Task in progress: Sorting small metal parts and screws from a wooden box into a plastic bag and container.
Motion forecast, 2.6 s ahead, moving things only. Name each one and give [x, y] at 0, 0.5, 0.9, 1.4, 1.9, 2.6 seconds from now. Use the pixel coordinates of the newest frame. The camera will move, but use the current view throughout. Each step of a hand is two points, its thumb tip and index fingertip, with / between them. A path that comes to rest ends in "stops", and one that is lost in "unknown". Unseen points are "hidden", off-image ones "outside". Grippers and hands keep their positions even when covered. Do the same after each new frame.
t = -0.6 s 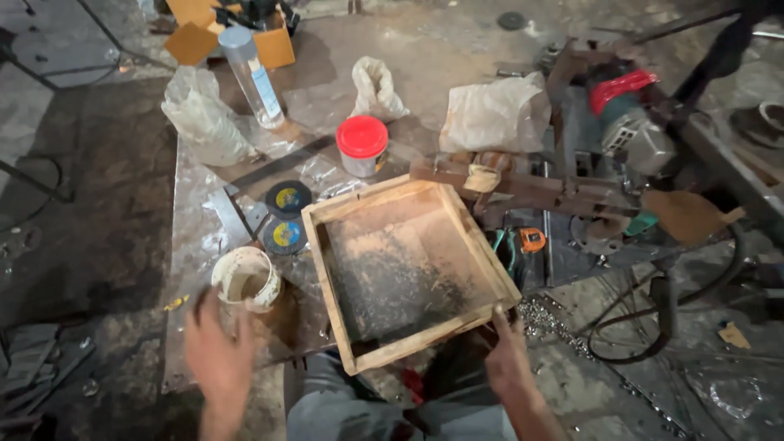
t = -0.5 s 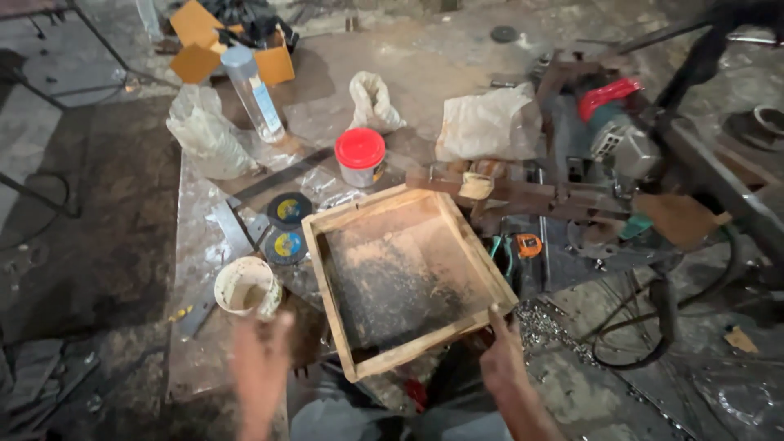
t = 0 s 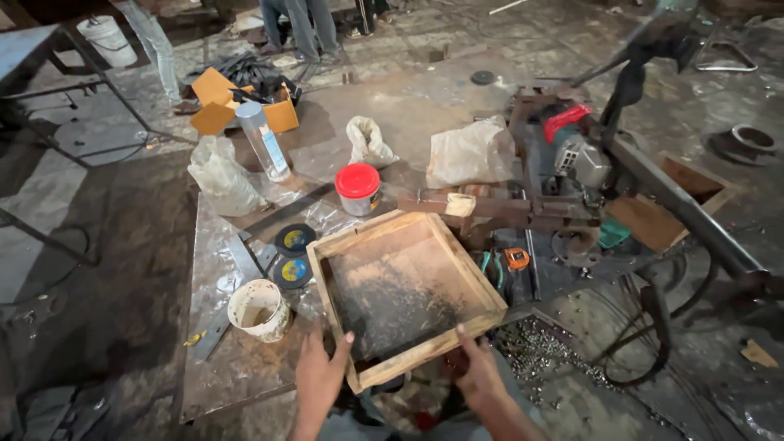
left hand: [350, 337]/[320, 320] [324, 277]/[312, 249] [421, 278]/[403, 232] [421, 314]/[418, 294] [342, 309]/[363, 282] [350, 376]/[395, 368]
right hand: [466, 329]/[470, 325] [563, 356]/[553, 340] [447, 311]/[435, 299] [547, 341]/[531, 313] [470, 361]/[466, 340] [458, 387]/[453, 369]

